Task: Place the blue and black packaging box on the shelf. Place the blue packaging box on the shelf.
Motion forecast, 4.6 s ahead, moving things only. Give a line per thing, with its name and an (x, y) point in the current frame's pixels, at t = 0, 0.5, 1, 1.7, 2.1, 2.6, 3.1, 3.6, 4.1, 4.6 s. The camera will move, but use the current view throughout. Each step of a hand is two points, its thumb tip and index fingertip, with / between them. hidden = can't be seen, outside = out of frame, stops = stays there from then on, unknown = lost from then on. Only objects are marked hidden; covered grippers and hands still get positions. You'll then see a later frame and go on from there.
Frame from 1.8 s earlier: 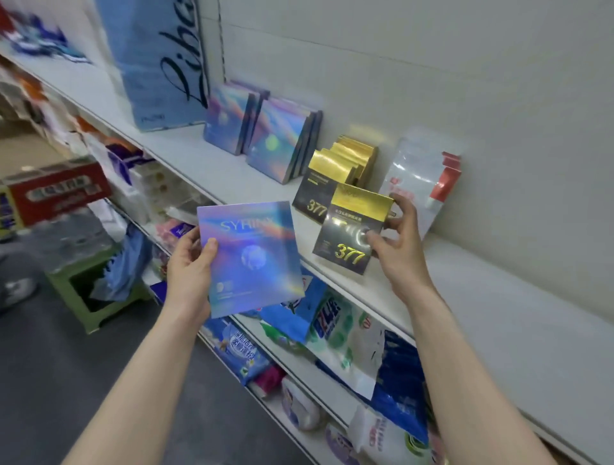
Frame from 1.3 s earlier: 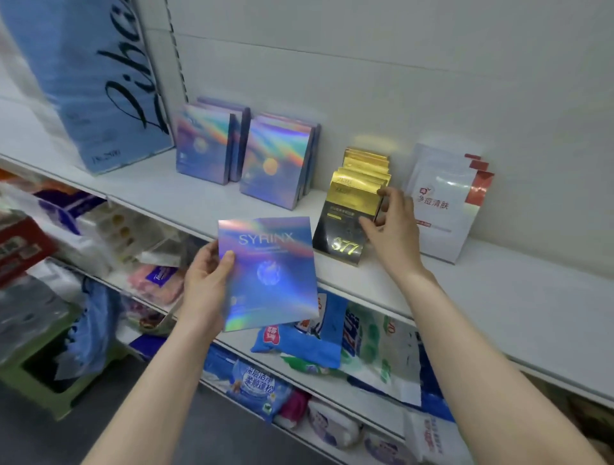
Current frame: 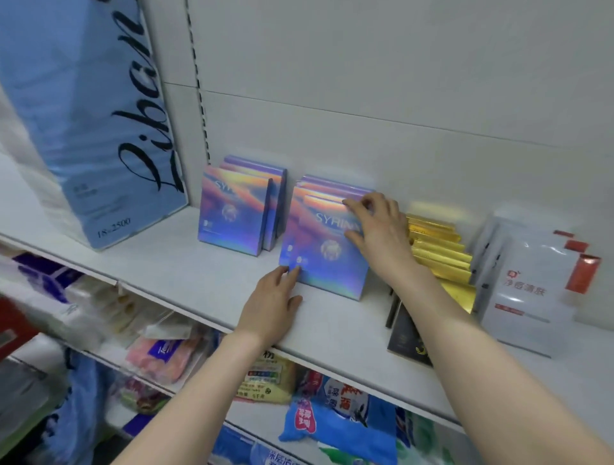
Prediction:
left hand: (298, 295)/(295, 263) (303, 289)/(310, 268) outside unknown
right hand: (350, 234)/(349, 204) (387, 265)/(390, 241) outside unknown

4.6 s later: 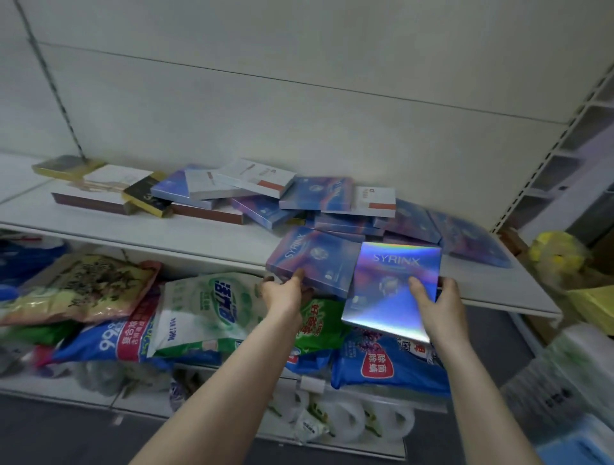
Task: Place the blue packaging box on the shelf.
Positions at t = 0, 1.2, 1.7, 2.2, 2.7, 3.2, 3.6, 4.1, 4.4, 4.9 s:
holographic blue SYRINX box: (315, 259) outside outside outside outside outside outside outside outside outside
holographic blue SYRINX box: (391, 289) (22, 350) outside outside outside outside outside outside outside outside
left hand: (303, 267)/(283, 272) outside outside outside outside outside outside outside outside outside
right hand: (412, 279)/(426, 285) (7, 324)/(24, 320) outside outside outside outside outside outside outside outside

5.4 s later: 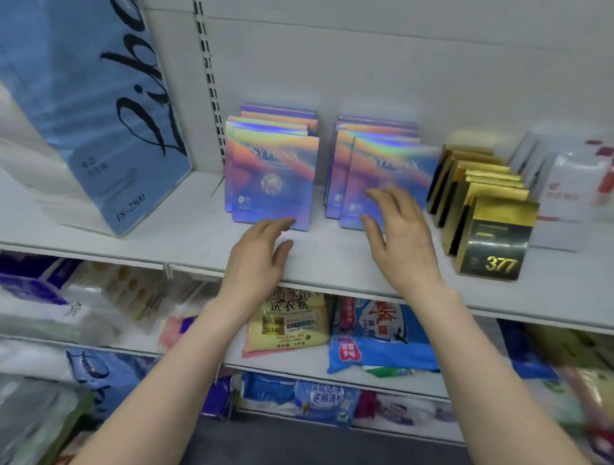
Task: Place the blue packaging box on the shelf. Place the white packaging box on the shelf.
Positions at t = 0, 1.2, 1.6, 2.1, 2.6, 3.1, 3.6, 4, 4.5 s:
left hand: (287, 241)/(291, 220) outside outside outside outside outside outside outside outside
right hand: (369, 215)/(372, 195) outside outside outside outside outside outside outside outside

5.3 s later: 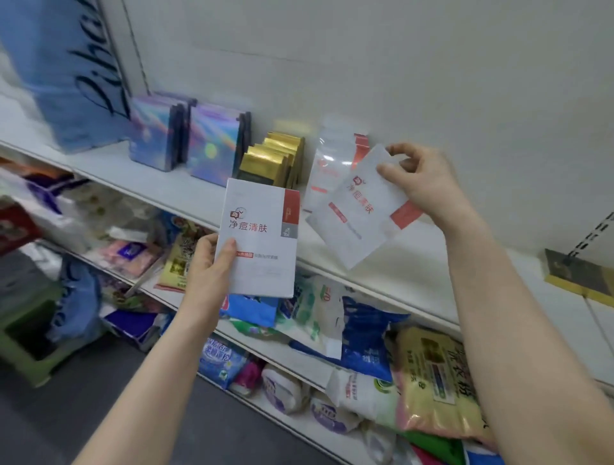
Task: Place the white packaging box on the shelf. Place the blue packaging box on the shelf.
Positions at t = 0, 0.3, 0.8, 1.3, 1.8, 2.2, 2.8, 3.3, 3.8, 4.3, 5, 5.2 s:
white box with red stripe: (259, 240) (254, 214) (272, 205) (328, 195) (332, 191) (326, 195) stops
white box with red stripe: (365, 206) (336, 191) (345, 150) (345, 150) (345, 150) (345, 150) hidden hidden hidden hidden hidden hidden
left hand: (230, 239)/(231, 238) (228, 210)/(229, 208) (246, 195)/(248, 193) (296, 226)/(306, 204) (298, 226)/(308, 210) (330, 253)/(343, 246) outside outside outside outside outside outside
right hand: (379, 165)/(380, 156) (328, 162)/(326, 145) (305, 158)/(304, 153) (340, 166)/(340, 151) (355, 190)/(361, 166) (403, 297)/(417, 281) outside outside outside outside outside outside

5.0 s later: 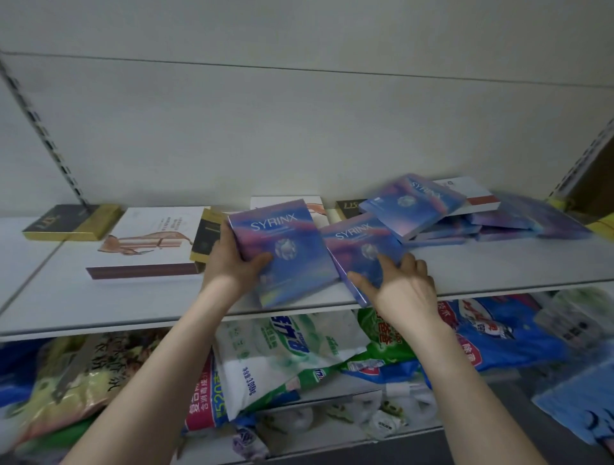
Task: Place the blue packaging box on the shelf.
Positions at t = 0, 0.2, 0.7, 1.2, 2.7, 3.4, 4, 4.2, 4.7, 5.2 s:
holographic blue SYRINX box: (283, 251) (283, 254) (231, 288) (123, 366) outside outside outside outside outside outside
holographic blue SYRINX box: (366, 254) (365, 255) (332, 279) (239, 313) outside outside outside outside outside outside
left hand: (270, 256)/(240, 226) (259, 245)/(249, 230) (194, 277)/(185, 266) (26, 384)/(29, 368) unknown
right hand: (354, 275)/(381, 263) (365, 260)/(399, 248) (351, 261)/(355, 263) (268, 309)/(270, 301) outside outside outside outside outside outside

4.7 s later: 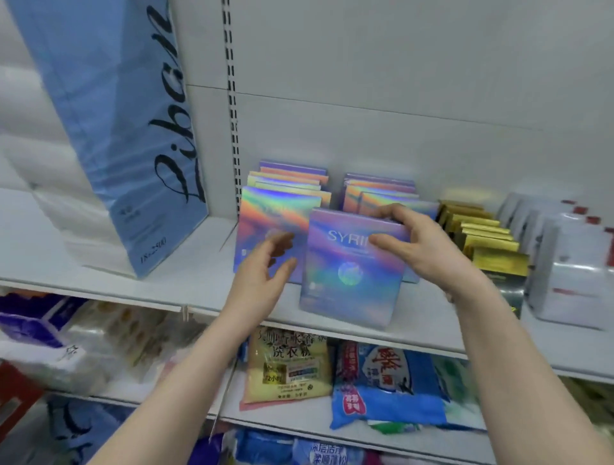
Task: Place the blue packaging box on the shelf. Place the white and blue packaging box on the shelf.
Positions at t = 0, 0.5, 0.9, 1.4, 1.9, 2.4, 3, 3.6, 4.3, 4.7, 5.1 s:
holographic blue SYRINX box: (352, 270) (387, 247) (382, 246) (384, 240) (384, 240) hidden hidden hidden hidden hidden hidden
left hand: (293, 262)/(293, 236) (364, 280)/(369, 252) (360, 283)/(366, 256) (405, 334)/(411, 315) outside outside outside outside outside outside outside
right hand: (370, 240)/(371, 222) (403, 233)/(402, 203) (409, 231)/(411, 204) (483, 345)/(485, 317) outside outside outside outside outside outside outside

